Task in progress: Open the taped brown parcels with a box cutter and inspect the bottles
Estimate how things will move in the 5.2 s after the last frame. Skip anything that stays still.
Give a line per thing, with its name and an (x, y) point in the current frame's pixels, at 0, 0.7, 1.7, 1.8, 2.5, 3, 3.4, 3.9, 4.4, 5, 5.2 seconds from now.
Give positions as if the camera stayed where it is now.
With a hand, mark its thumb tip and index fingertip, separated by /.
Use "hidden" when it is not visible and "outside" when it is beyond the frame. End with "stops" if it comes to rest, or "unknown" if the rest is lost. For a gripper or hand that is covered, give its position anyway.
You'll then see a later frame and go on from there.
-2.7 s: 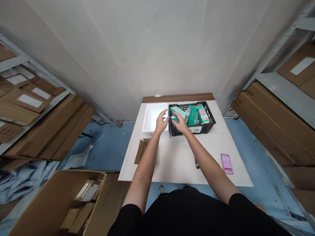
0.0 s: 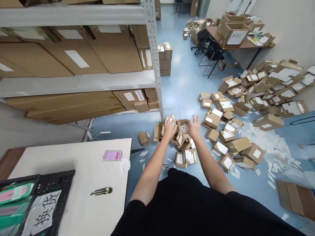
left hand: (176, 126)/(175, 119) (100, 194)/(89, 190) outside outside outside outside outside outside outside outside outside
right hand: (187, 127)/(186, 122) (108, 178)/(95, 175) outside outside outside outside outside outside outside outside outside

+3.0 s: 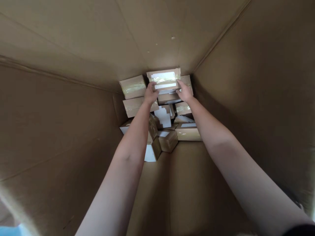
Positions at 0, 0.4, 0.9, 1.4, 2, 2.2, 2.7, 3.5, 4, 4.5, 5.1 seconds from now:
taped brown parcel: (164, 79) (172, 77) hidden outside outside outside outside outside outside outside outside
left hand: (157, 89)/(155, 83) (160, 98)/(158, 82) unknown
right hand: (176, 90)/(176, 80) (196, 89)/(192, 75) unknown

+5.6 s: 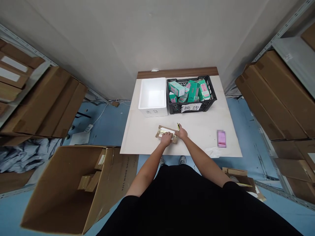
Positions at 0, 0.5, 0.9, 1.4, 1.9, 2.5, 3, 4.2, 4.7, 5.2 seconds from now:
yellow and black box cutter: (179, 127) (182, 131) (182, 139) (184, 142) (182, 135) (183, 132) (184, 134) (180, 126) (181, 133) (180, 137)
left hand: (172, 142)/(174, 135) (173, 144)/(173, 137) (173, 144)/(172, 137) (173, 144)/(172, 138) (173, 144)/(172, 138) (172, 144)/(174, 139) (164, 140)/(165, 131) (168, 144)/(168, 136) (172, 140)/(171, 135) (172, 140)/(171, 136)
right hand: (175, 134)/(179, 124) (181, 133)/(182, 128) (181, 140)/(180, 135) (184, 144)/(182, 139) (179, 136)/(182, 130) (178, 134)/(183, 128) (177, 135)/(185, 130) (172, 132)/(181, 123) (180, 134)/(181, 129) (180, 138)/(179, 133)

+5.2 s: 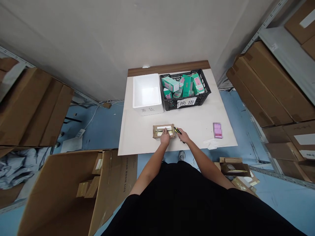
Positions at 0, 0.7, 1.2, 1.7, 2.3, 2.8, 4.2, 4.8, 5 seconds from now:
yellow and black box cutter: (178, 132) (182, 136) (177, 123) (175, 123) (177, 129) (181, 125) hidden (161, 127) (159, 126)
left hand: (171, 136)/(169, 132) (171, 136)/(169, 132) (173, 136)/(167, 130) (173, 136)/(173, 133) (169, 128)/(169, 125) (164, 132)/(164, 127) (159, 133)/(158, 133) (159, 139)/(156, 125) (162, 137)/(157, 125)
right hand: (178, 133)/(176, 128) (181, 136)/(180, 132) (172, 126)/(177, 119) (172, 125)/(175, 120) (173, 132)/(177, 127) (174, 128)/(182, 124) unknown

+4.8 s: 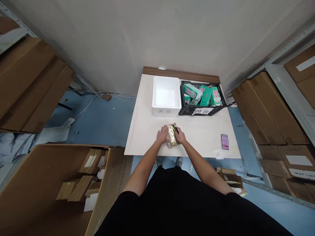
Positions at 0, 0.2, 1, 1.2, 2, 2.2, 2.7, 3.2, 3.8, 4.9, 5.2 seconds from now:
taped brown parcel: (172, 135) (174, 135) (174, 134) (174, 134) (175, 134) (176, 134) (182, 133) (179, 132) (180, 132) (183, 133) (183, 133)
yellow and black box cutter: (176, 130) (174, 130) (179, 134) (175, 131) (182, 142) (190, 141) (194, 129) (195, 135) (200, 138) (194, 137) (197, 125)
left hand: (172, 142)/(170, 128) (175, 141)/(170, 128) (174, 142)/(170, 127) (174, 141)/(170, 128) (174, 141)/(169, 127) (177, 140)/(170, 128) (182, 142)/(176, 136) (181, 137)/(180, 130) (182, 135)/(179, 129) (179, 140)/(186, 134) (185, 140)/(184, 134)
right hand: (174, 132)/(175, 129) (173, 131)/(174, 126) (178, 136)/(178, 131) (175, 133)/(174, 128) (183, 148)/(181, 144) (188, 144)/(188, 140) (188, 132)/(194, 127) (193, 134)/(192, 130) (195, 138)/(196, 134) (188, 139)/(192, 134) (191, 129)/(197, 123)

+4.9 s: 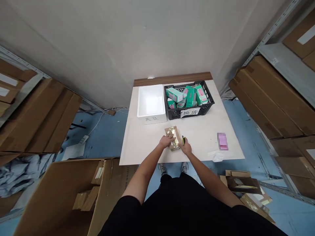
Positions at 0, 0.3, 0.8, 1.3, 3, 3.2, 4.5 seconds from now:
taped brown parcel: (173, 138) (173, 138) (173, 138) (173, 138) (165, 138) (165, 139) (164, 142)
yellow and black box cutter: (184, 140) (186, 128) (188, 140) (191, 143) (199, 145) stops
left hand: (170, 146)/(176, 139) (177, 144)/(175, 138) (175, 145)/(176, 137) (175, 145)/(175, 137) (163, 142)/(159, 136) (164, 142)/(159, 136) (154, 143)/(158, 136)
right hand: (179, 144)/(185, 137) (181, 133)/(187, 126) (187, 140)/(186, 135) (190, 144)/(189, 141) unknown

